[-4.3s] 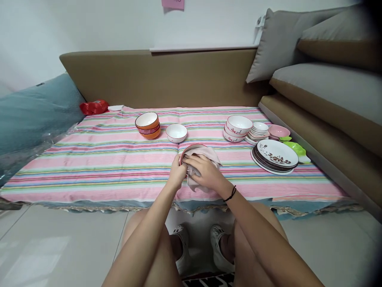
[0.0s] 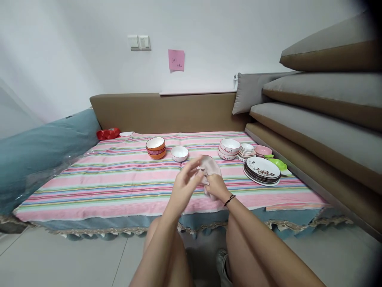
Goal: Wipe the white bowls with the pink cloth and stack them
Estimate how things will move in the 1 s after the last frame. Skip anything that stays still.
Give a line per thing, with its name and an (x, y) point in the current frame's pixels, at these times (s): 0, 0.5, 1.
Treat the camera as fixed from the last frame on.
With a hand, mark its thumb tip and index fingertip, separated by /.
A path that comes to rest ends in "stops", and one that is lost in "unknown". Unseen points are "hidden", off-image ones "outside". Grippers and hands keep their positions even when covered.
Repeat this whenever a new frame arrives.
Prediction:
pink cloth: (210, 170) (209, 179) (209, 180)
white bowl with pink pattern: (207, 167) (203, 176) (205, 175)
right hand: (205, 183)/(205, 181) (205, 191)/(203, 188) (206, 192)/(202, 183)

